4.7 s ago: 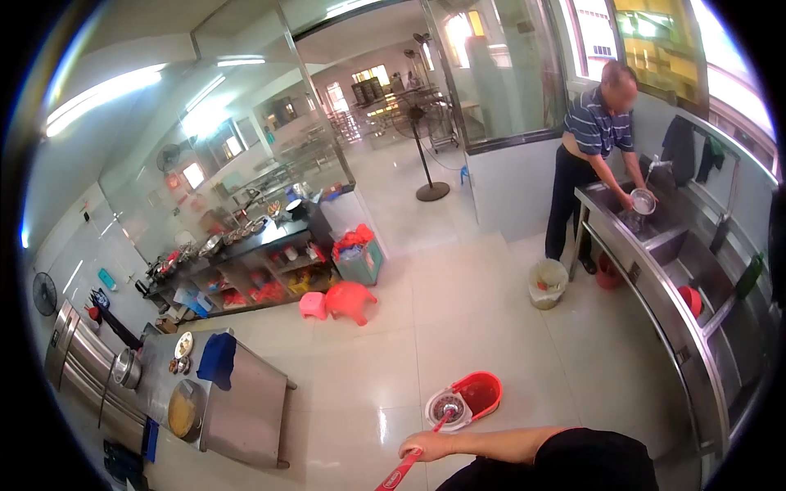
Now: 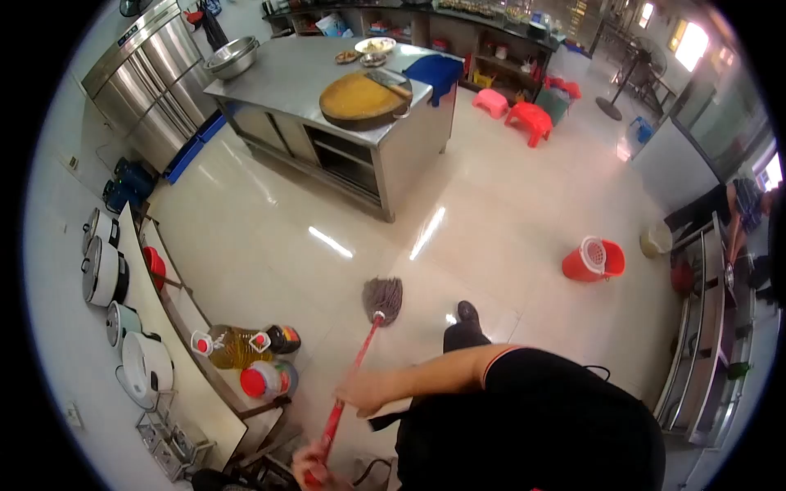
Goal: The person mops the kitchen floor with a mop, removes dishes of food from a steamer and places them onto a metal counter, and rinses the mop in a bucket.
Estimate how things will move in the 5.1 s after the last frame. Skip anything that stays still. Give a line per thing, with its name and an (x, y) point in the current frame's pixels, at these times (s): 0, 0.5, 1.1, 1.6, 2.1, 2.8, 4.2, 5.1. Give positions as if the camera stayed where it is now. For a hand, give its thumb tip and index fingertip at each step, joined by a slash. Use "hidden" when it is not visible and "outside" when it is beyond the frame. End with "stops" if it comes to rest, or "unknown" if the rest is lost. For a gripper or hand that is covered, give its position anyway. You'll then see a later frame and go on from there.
red-handled string mop: (354, 371) (404, 241) (436, 159) (437, 178) (338, 304) (401, 262) (347, 490) (460, 404)

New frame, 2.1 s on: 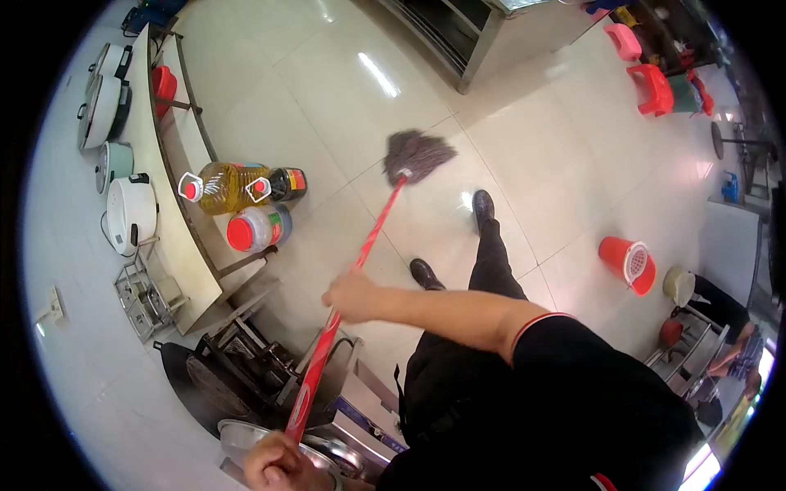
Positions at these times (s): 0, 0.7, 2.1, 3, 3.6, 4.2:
red-handled string mop: (366, 252) (478, 207) (309, 430) (455, 403) (569, 355) (410, 487)
left hand: (278, 479)/(285, 454) (275, 356)/(280, 346) outside (394, 481)/(403, 471) (566, 416)/(572, 412) outside
right hand: (343, 311)/(340, 307) (431, 273)/(427, 272) (339, 436)/(335, 435) (456, 382)/(454, 376) (561, 325)/(559, 321) (416, 471)/(413, 471)

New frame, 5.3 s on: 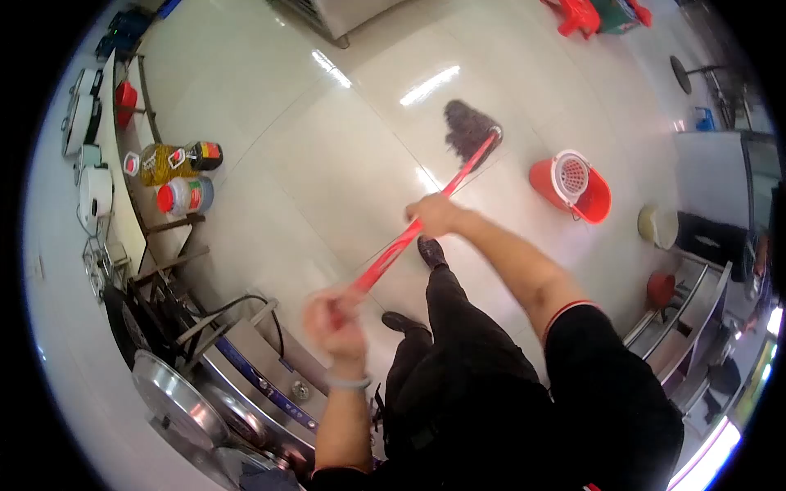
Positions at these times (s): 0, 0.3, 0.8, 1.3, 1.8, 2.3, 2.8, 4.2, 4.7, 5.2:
red-handled string mop: (427, 215) (502, 203) (366, 413) (342, 471) (429, 409) (556, 306) (439, 428) (464, 454) (501, 419) outside
left hand: (316, 301)/(338, 298) (479, 278)/(487, 277) outside outside outside (541, 392)/(548, 386) outside outside (468, 483)/(481, 481) outside
right hand: (423, 227)/(414, 222) (504, 209)/(491, 202) (374, 404)/(371, 400) (353, 480)/(348, 477) (417, 437)/(416, 431) (535, 290)/(533, 286) (446, 386)/(442, 387) (462, 429)/(459, 425) (502, 392)/(498, 389) outside

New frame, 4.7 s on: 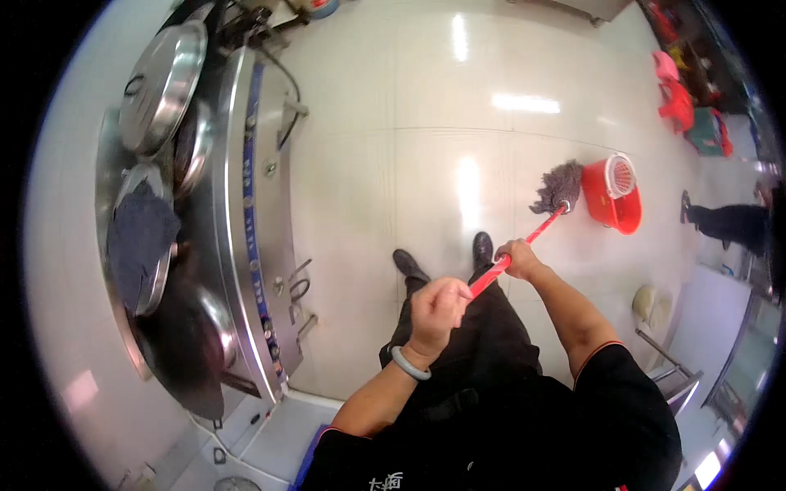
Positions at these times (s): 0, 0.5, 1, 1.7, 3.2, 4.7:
red-handled string mop: (518, 247) (263, 326) (279, 313) (579, 228) (618, 190) (772, 245)
left hand: (452, 283)/(469, 300) (186, 454)/(200, 449) (182, 431)/(187, 423) (523, 166)/(529, 178) (390, 44)/(398, 46) unknown
right hand: (502, 265)/(499, 259) (288, 355)/(283, 356) (285, 347)/(282, 342) (531, 238)/(525, 231) (590, 178)/(590, 181) (736, 214)/(737, 217)

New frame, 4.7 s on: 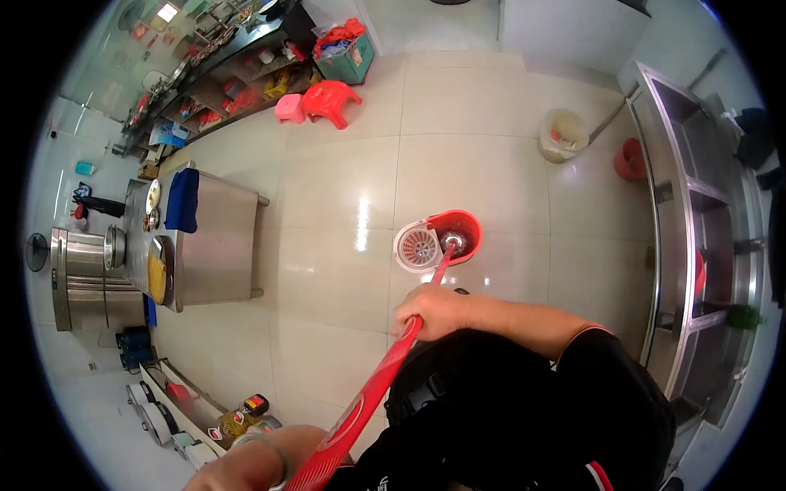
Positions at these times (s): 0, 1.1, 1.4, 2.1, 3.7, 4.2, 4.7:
red-handled string mop: (420, 313) (419, 307) (396, 309) (413, 314) (336, 345) (338, 331) (339, 318)
right hand: (403, 331)/(408, 324) (422, 297)/(421, 293) (405, 294)/(406, 289) (420, 297)/(423, 295) (355, 361)/(344, 356) unknown

